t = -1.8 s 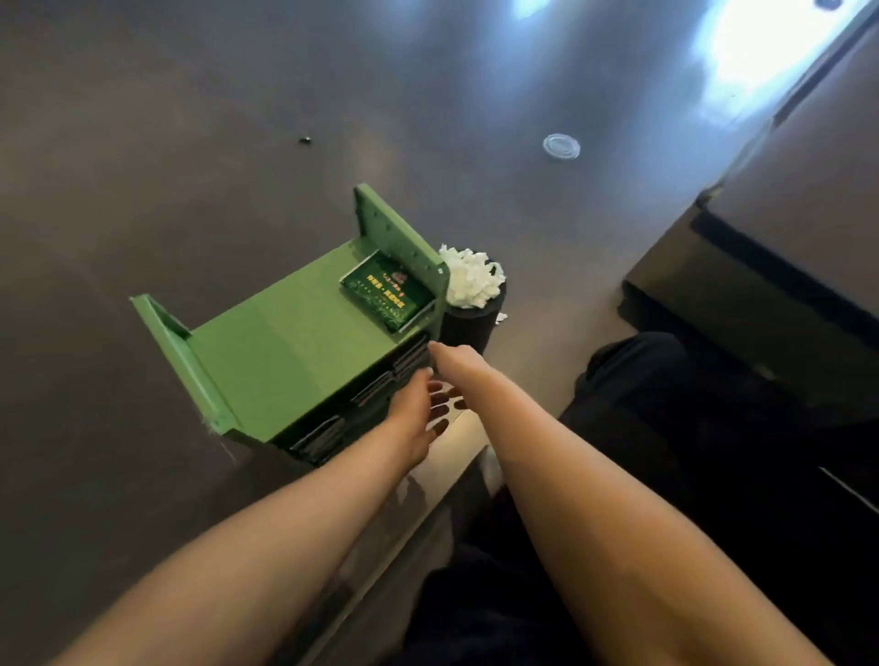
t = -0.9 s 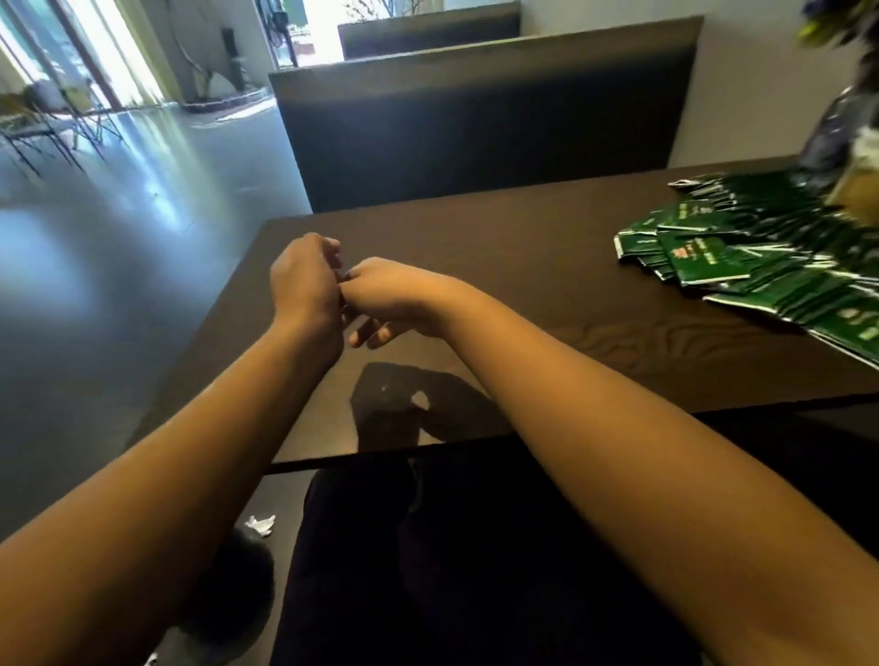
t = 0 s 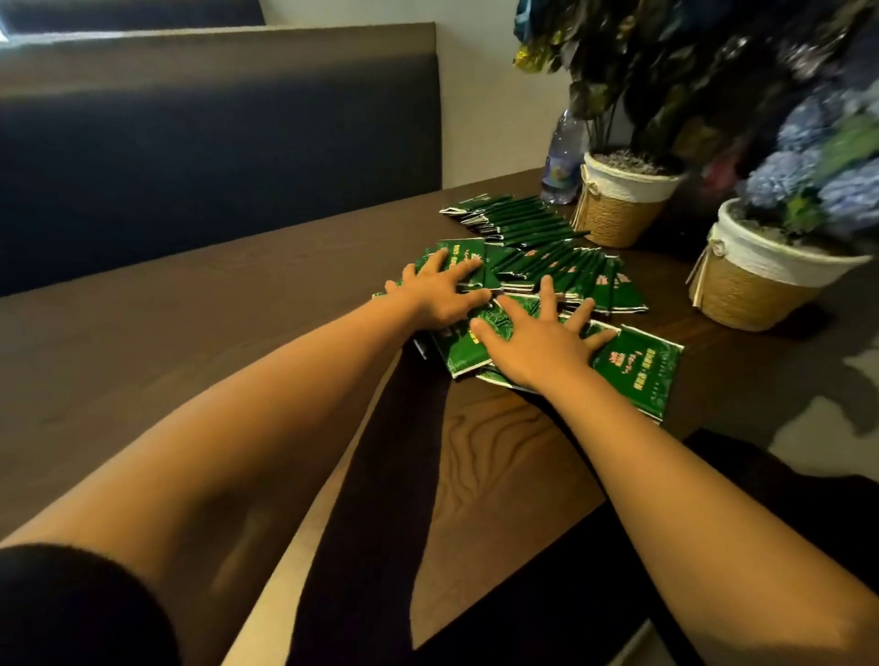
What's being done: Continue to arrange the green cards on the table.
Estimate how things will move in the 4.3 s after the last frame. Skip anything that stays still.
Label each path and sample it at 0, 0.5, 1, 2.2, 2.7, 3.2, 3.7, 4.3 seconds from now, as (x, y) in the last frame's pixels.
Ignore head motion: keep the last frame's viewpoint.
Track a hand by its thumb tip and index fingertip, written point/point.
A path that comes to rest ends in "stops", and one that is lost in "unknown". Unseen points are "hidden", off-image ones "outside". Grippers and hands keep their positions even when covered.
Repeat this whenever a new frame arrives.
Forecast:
stack of green packets: (481, 319) (307, 372) (113, 432) outside outside outside outside outside
green packet: hidden hidden hidden hidden (103, 399) (180, 386) (181, 398) (66, 444)
left hand: (490, 288)/(479, 260) (336, 334)/(335, 311) (154, 412)/(161, 369) (69, 484)/(41, 452) (33, 485)/(3, 466) (50, 488)/(20, 463) (26, 483)/(7, 461) outside/(4, 463)
right hand: (474, 319)/(503, 296) (312, 369)/(353, 332) (193, 391)/(207, 345) (107, 454)/(86, 438) (104, 410)/(142, 386) (171, 411)/(196, 348) (188, 390)/(172, 362) (98, 421)/(66, 403)

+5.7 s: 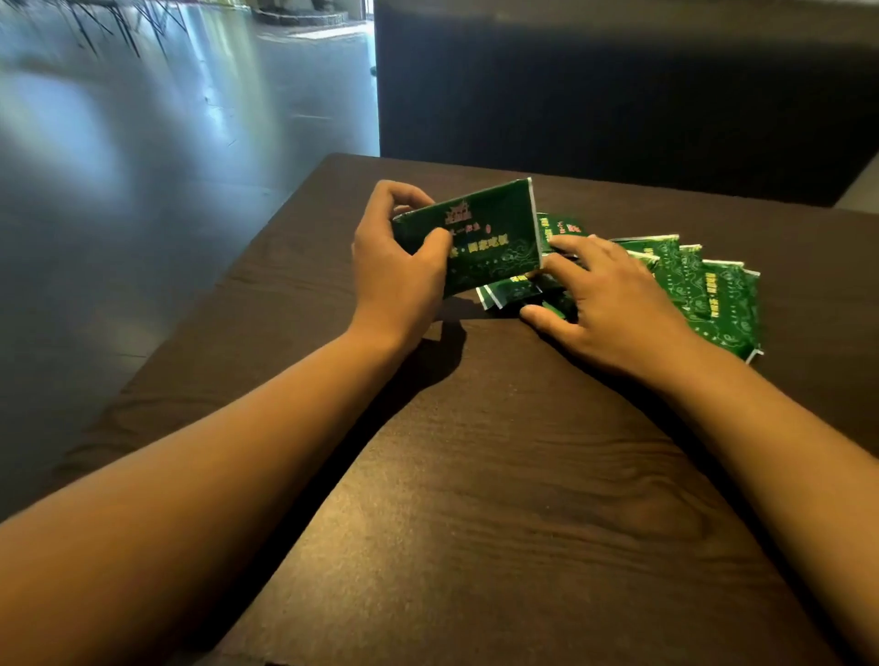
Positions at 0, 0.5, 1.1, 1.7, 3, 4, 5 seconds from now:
stack of green packets: (467, 239) (471, 246) (471, 247) (482, 258) (522, 263) (487, 251) (487, 252)
green packet: (470, 240) (473, 247) (474, 249) (483, 259) hidden hidden hidden
green packet: (560, 233) (571, 255) (594, 270) (652, 204) (528, 274) (489, 259) (489, 258)
green packet: (508, 291) (508, 291) (508, 291) (508, 291) hidden (586, 296) (630, 263)
left hand: (436, 229)/(429, 207) (439, 235)/(431, 211) (439, 236)/(430, 214) (447, 248)/(447, 229) (509, 276)/(520, 218) (464, 255)/(476, 207) (462, 252)/(476, 208)
right hand: (523, 307)/(536, 275) (578, 308)/(571, 292) (573, 288)/(613, 258) (681, 214)/(691, 197) (540, 292)/(536, 218) (564, 296)/(609, 225) (637, 228)/(656, 189)

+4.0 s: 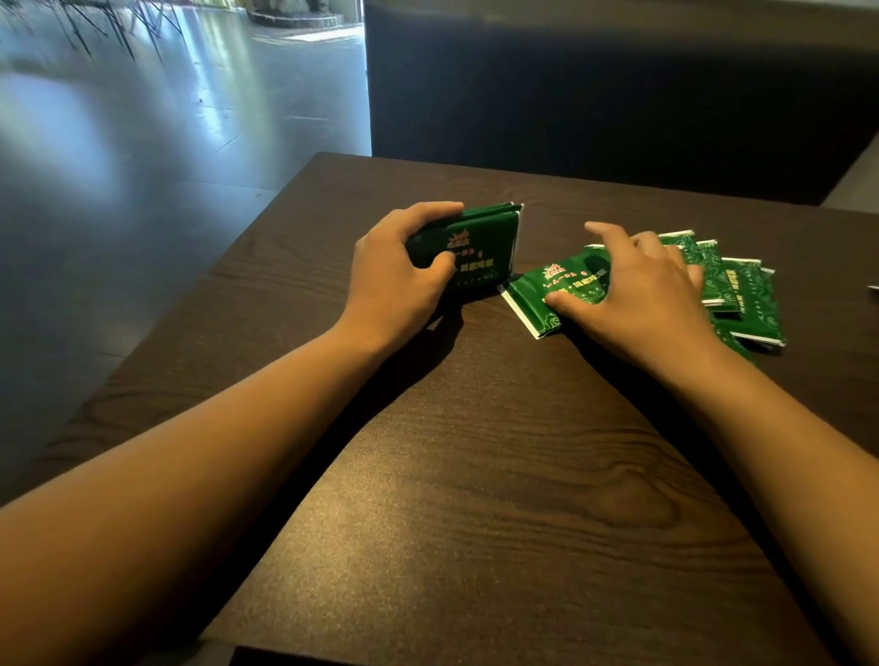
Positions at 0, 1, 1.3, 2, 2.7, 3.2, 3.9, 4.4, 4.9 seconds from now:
stack of green packets: (467, 247) (467, 248) (455, 259) (502, 258) (483, 252) (480, 253) (478, 252) (477, 254) (469, 247)
green packet: (560, 290) (597, 255) (549, 256) (505, 283) (483, 262) (480, 263) (477, 262) (476, 264) (464, 269)
green packet: hidden hidden hidden (585, 284) (575, 273) (572, 279) (588, 242) (602, 264) (571, 241)
left hand: (445, 251)/(456, 203) (442, 248)/(456, 205) (444, 232)/(463, 209) (481, 276)/(494, 222) (464, 255)/(466, 207) (464, 255)/(464, 210) (463, 253)/(463, 209) (462, 254)/(463, 210) (460, 248)/(461, 210)
right hand: (543, 292)/(589, 221) (611, 223)/(629, 185) (573, 257)/(603, 154) (540, 267)/(535, 240) (542, 296)/(576, 298) (550, 310)/(570, 227) (571, 272)/(607, 180) (610, 247)/(646, 154) (606, 233)/(618, 218)

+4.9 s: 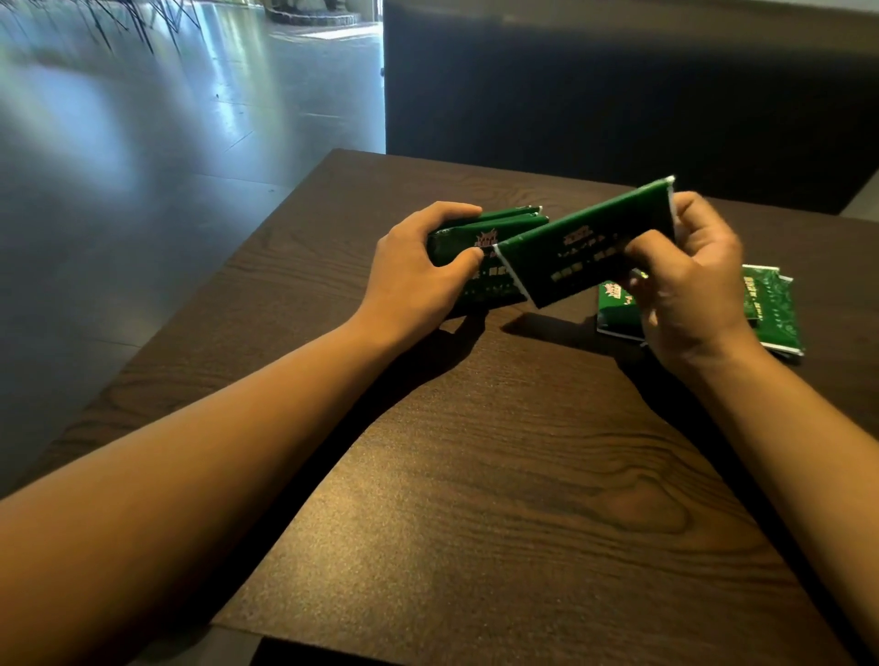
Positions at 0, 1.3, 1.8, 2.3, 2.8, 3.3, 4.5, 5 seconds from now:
stack of green packets: (483, 247) (513, 264) (508, 261) (508, 260) (507, 259) (499, 254) (517, 244) (511, 257)
green packet: (588, 243) (515, 279) (510, 274) (509, 274) (508, 271) (501, 265) hidden hidden
green packet: (625, 308) (625, 308) (599, 277) (595, 274) (583, 288) (587, 282) (531, 301) (518, 285)
left hand: (475, 247)/(477, 210) (497, 281)/(490, 210) (492, 274)/(485, 216) (491, 275)/(484, 218) (492, 272)/(481, 218) (487, 266)/(473, 216) (499, 230)/(495, 220) (514, 292)/(498, 208)
right hand: (624, 236)/(636, 222) (579, 254)/(590, 212) (584, 309)/(597, 262) (567, 313)/(599, 214) (543, 321)/(590, 261) (560, 303)/(584, 268) (557, 261)/(555, 251) (524, 315)/(514, 227)

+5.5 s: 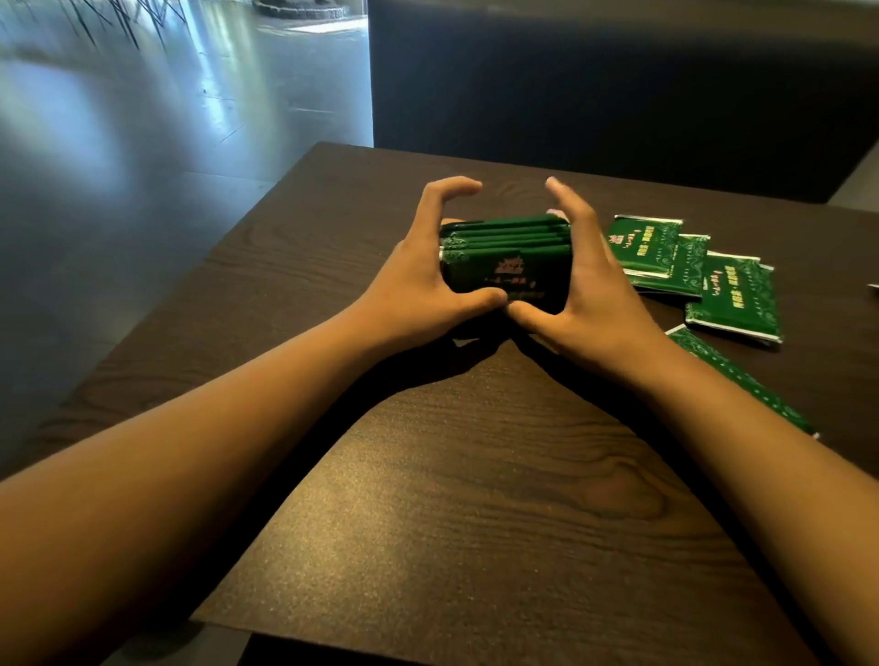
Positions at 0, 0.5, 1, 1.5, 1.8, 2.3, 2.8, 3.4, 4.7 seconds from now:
stack of green packets: (505, 258) (492, 255) (490, 257) (487, 256) (486, 254) (485, 253) (484, 253) (471, 239) (465, 236)
green packet: (507, 279) (495, 272) (490, 272) (489, 271) (488, 269) (486, 267) (484, 266) (474, 249) (459, 285)
green packet: (641, 244) (641, 244) (616, 246) (601, 247) (582, 259) (575, 262) (576, 250) (628, 186) (535, 265)
left hand: (499, 291)/(477, 190) (492, 285)/(466, 181) (475, 276)/(453, 195) (477, 273)/(452, 194) (477, 272)/(452, 193) (476, 270)/(452, 194) (476, 271)/(449, 197) (468, 255)/(433, 191) (466, 236)/(453, 196)
right hand: (506, 303)/(546, 179) (516, 292)/(517, 205) (573, 241)/(602, 189) (561, 289)/(595, 282) (563, 290)/(611, 254) (549, 302)/(594, 227) (569, 303)/(589, 205) (604, 229)/(635, 206) (569, 293)/(567, 220)

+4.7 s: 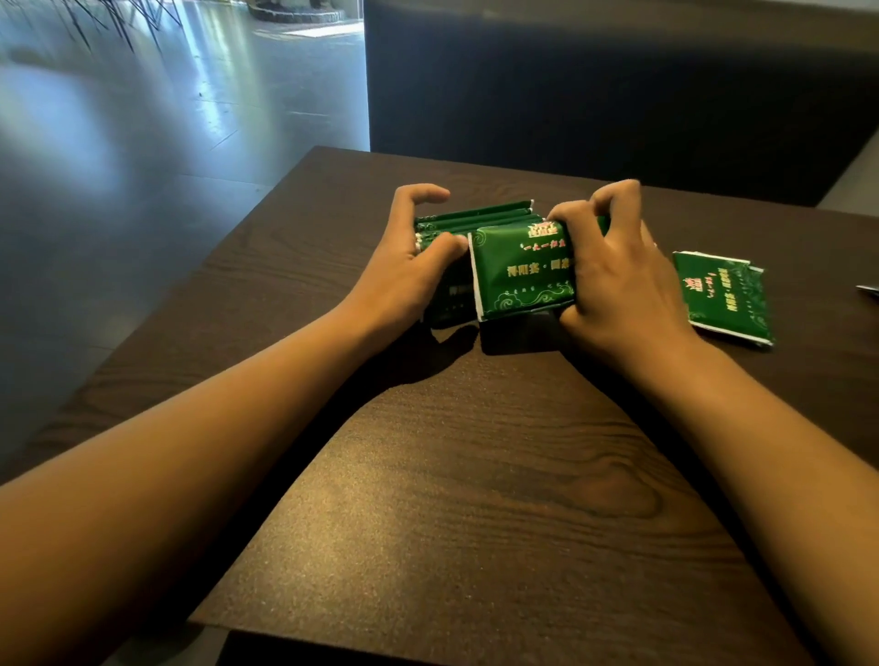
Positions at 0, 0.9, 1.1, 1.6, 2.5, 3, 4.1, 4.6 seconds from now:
stack of green packets: (460, 240) (494, 252) (460, 230) (464, 236) (470, 242) (464, 249) (489, 258) (490, 255)
green packet: (529, 269) (495, 270) (463, 244) (467, 249) (476, 258) (468, 262) hidden hidden
green packet: (656, 256) (656, 256) (630, 260) (587, 267) (578, 262) (584, 241) (504, 276) (508, 275)
left hand: (461, 240)/(449, 200) (487, 286)/(465, 196) (461, 256)/(422, 181) (463, 259)/(426, 188) (473, 274)/(428, 186) (459, 267)/(427, 193) (505, 308)/(476, 204) (485, 287)/(461, 207)
right hand: (564, 296)/(561, 223) (519, 285)/(547, 188) (568, 252)/(592, 197) (559, 294)/(592, 258) (575, 282)/(565, 239) (604, 238)/(589, 230) (505, 289)/(504, 211) (603, 245)/(617, 240)

